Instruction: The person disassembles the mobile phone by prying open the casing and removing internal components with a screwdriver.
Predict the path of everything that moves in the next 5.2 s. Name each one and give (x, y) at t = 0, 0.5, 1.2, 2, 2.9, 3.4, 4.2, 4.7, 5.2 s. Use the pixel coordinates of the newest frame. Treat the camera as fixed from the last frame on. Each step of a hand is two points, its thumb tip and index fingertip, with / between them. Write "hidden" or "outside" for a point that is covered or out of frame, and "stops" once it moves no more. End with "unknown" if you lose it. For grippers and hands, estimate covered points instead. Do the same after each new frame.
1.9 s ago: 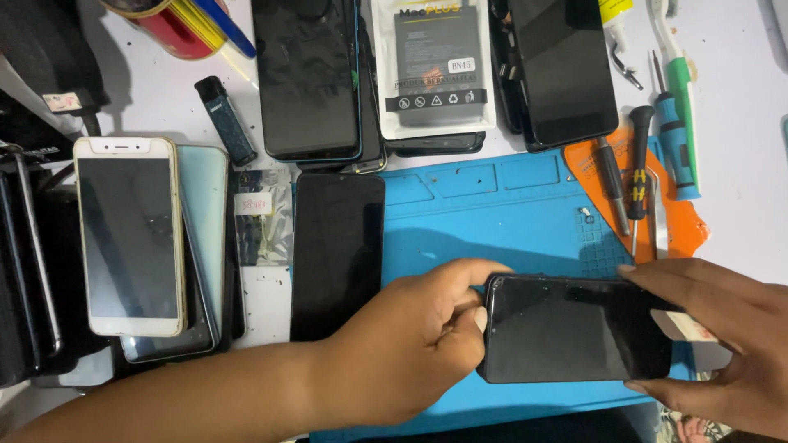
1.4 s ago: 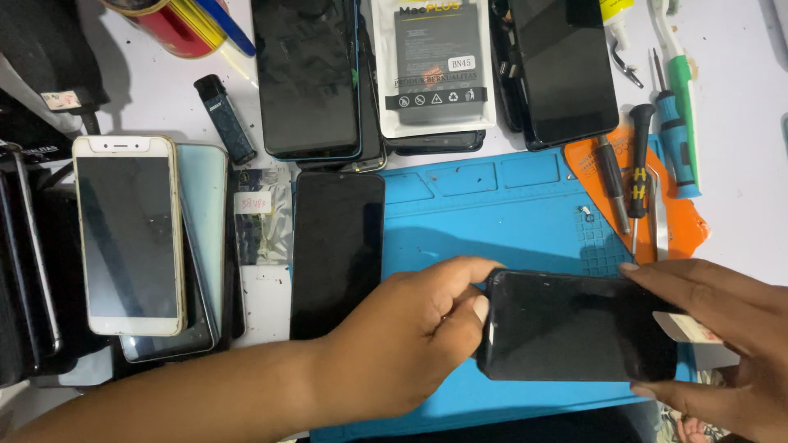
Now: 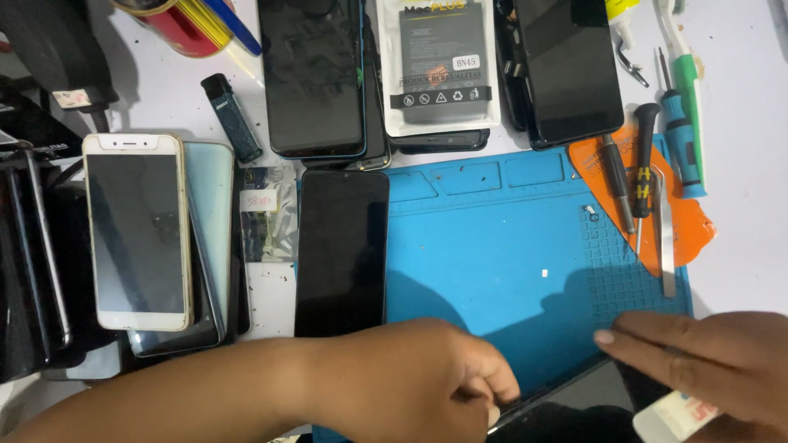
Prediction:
black smartphone body: (585, 416) (579, 343) (555, 303) (596, 290) (577, 275) (566, 293) stops
phone back cover: hidden hidden (532, 337) (526, 323) (479, 312) (482, 313) stops
flat metal pry tool with white label: (677, 416) (697, 364) (644, 337) hidden (650, 325) (596, 350) (738, 217) (750, 218) (765, 219)
black and yellow screwdriver: (643, 175) (643, 175) (643, 175) (643, 175) (643, 175) (643, 175) (643, 175) (661, 131) (737, 167)
left hand: (480, 402)/(470, 421) (492, 286)/(535, 282) (503, 320)/(489, 225) (483, 292)/(481, 224) (453, 287)/(460, 225) (463, 298)/(471, 243) (470, 301)/(471, 238) (464, 307)/(463, 245) (473, 315)/(466, 251)
right hand: outside/(601, 343) (637, 416)/(629, 280) (608, 398)/(578, 295) (658, 342)/(602, 342) (625, 338)/(632, 278) (581, 374)/(605, 271) (750, 229)/(780, 193) (659, 151)/(682, 115) (735, 191)/outside

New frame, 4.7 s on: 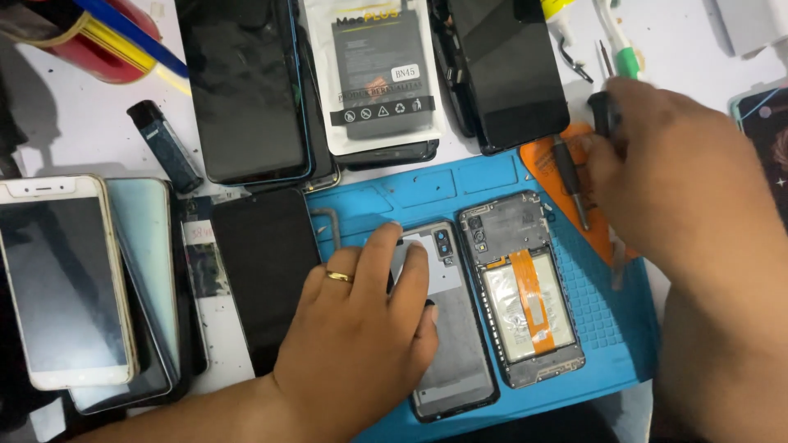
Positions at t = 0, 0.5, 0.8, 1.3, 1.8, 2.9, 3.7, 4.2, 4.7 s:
flat metal pry tool with white label: (692, 202) (702, 205) (710, 207) stops
black and yellow screwdriver: (603, 123) (666, 163) (654, 188) (646, 188) (651, 190) (621, 195) (613, 192) stops
left hand: (428, 316)/(420, 255) (439, 323)/(425, 260) (444, 322)/(427, 262) stops
right hand: (603, 143)/(622, 105) (671, 181)/(748, 61) (665, 213)/(706, 131) (658, 212)/(687, 139) (663, 213)/(693, 142) (604, 233)/(649, 175) (636, 205)/(641, 186) (622, 198)/(643, 172) (625, 202)/(640, 183)

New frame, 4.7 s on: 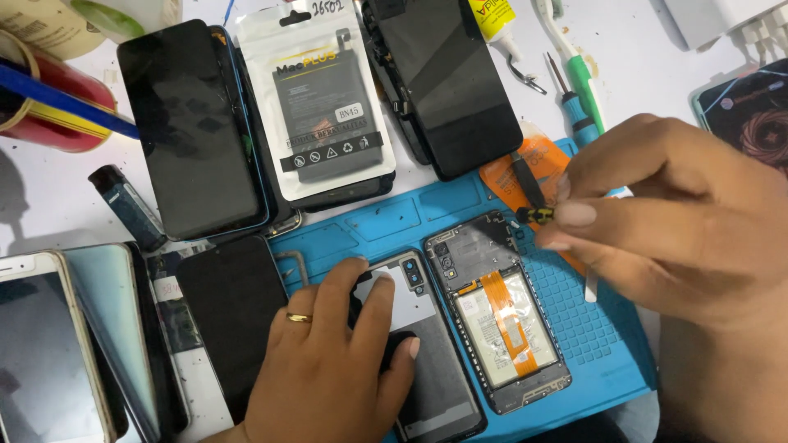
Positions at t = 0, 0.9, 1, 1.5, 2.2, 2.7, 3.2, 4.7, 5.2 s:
black and yellow screwdriver: (545, 215) (550, 211) (543, 215) (548, 210) (520, 220) (511, 222) (510, 221) (475, 363) (464, 364)
left hand: (412, 349)/(387, 287) (415, 347)/(389, 284) (416, 346)/(391, 283) (421, 340)/(396, 279) (427, 337)/(404, 280) (424, 339)/(400, 281) (426, 347)/(397, 278) (429, 355)/(412, 280) (428, 355)/(411, 273)
right hand: (557, 226)/(559, 211) (580, 234)/(572, 179) (561, 245)/(557, 208) (580, 217)/(572, 185) (530, 230)/(538, 211) (521, 219)/(521, 200) (529, 214)/(522, 199) (470, 350)/(496, 338) (473, 340)/(462, 334)

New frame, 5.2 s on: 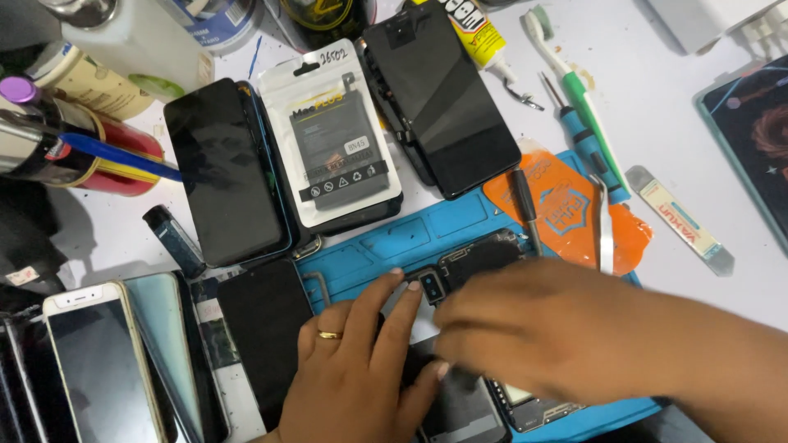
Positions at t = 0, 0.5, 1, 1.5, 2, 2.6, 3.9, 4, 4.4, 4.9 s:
black and yellow screwdriver: (463, 373) (567, 234) (538, 236) (509, 249) (502, 255) hidden (518, 242) (517, 252) hidden hidden
left hand: (437, 366)/(415, 288) (437, 365)/(444, 302) stops
right hand: (469, 349)/(461, 344) (533, 264)/(592, 145) (515, 260)/(521, 198) (496, 274)/(500, 224) (491, 274)/(503, 228) (484, 275)/(485, 244) (492, 261)/(507, 192) (479, 267)/(494, 207) (520, 253)/(451, 246) (520, 256)/(476, 227)

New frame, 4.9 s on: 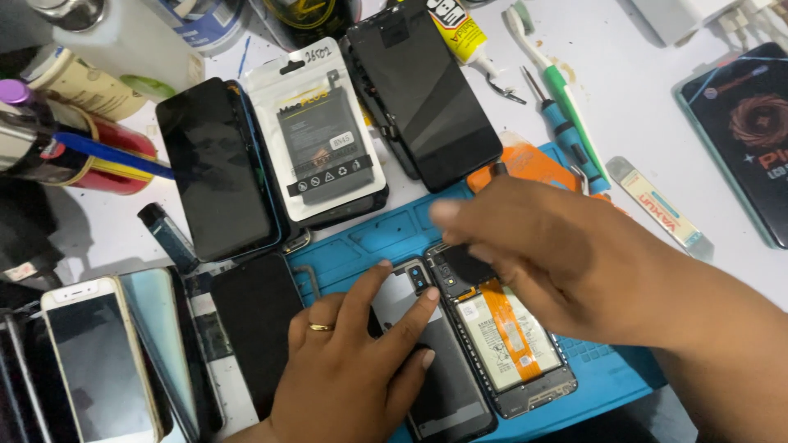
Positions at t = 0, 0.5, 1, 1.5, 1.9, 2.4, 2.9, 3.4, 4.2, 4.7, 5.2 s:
black and yellow screwdriver: hidden hidden (486, 240) (482, 244) (479, 242) (451, 235) (473, 248) (450, 248) (451, 257) (441, 247) (435, 336)
left hand: (423, 359)/(431, 295) (424, 357)/(431, 295) (422, 359)/(431, 297) (421, 359)/(430, 297) (423, 359)/(430, 297) (420, 360)/(427, 299) (423, 359)/(430, 303) (408, 362)/(409, 309) (417, 364)/(422, 306) (421, 363)/(424, 302) (426, 360)/(390, 279)
right hand: (503, 245)/(453, 214) (497, 260)/(466, 206) (490, 268)/(479, 209) (482, 272)/(465, 226) (496, 261)/(479, 219) (488, 245)/(447, 209) (477, 239)/(476, 233) (468, 244)/(472, 232) (466, 260)/(471, 245) (463, 245)/(469, 239) (441, 320)/(427, 307)

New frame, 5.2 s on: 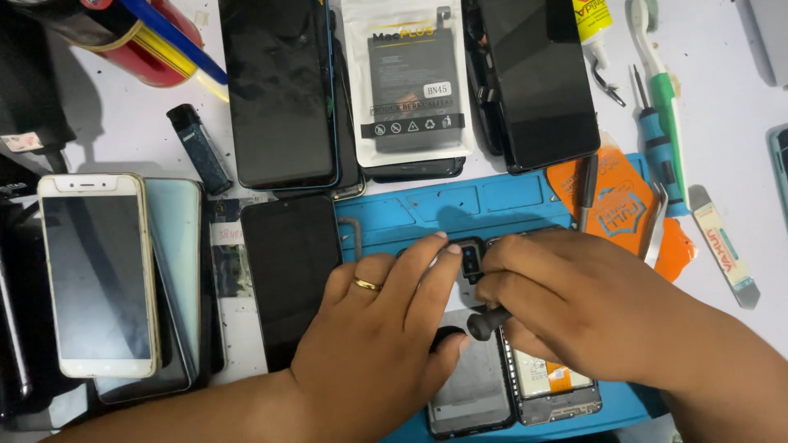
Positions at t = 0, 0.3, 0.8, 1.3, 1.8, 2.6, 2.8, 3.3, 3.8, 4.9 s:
black and yellow screwdriver: (489, 321) (475, 329) (639, 261) (598, 244) (592, 251) (589, 254) (585, 256) (545, 259) hidden (563, 259)
left hand: (464, 342)/(454, 253) (457, 338)/(455, 252) (462, 344)/(466, 259) (449, 336)/(498, 296) (443, 337)/(497, 300) (458, 343)/(498, 305) (457, 344)/(499, 304) (448, 338)/(499, 308) (454, 334)/(500, 307) (460, 340)/(502, 308)
right hand: (499, 307)/(486, 290) (489, 308)/(473, 295) (668, 260)/(593, 212) (566, 261)/(645, 187) (565, 264)/(629, 194) (565, 267)/(622, 202) (561, 271)/(616, 210) (530, 276)/(563, 245) (560, 268)/(518, 255) (548, 278)/(604, 240)

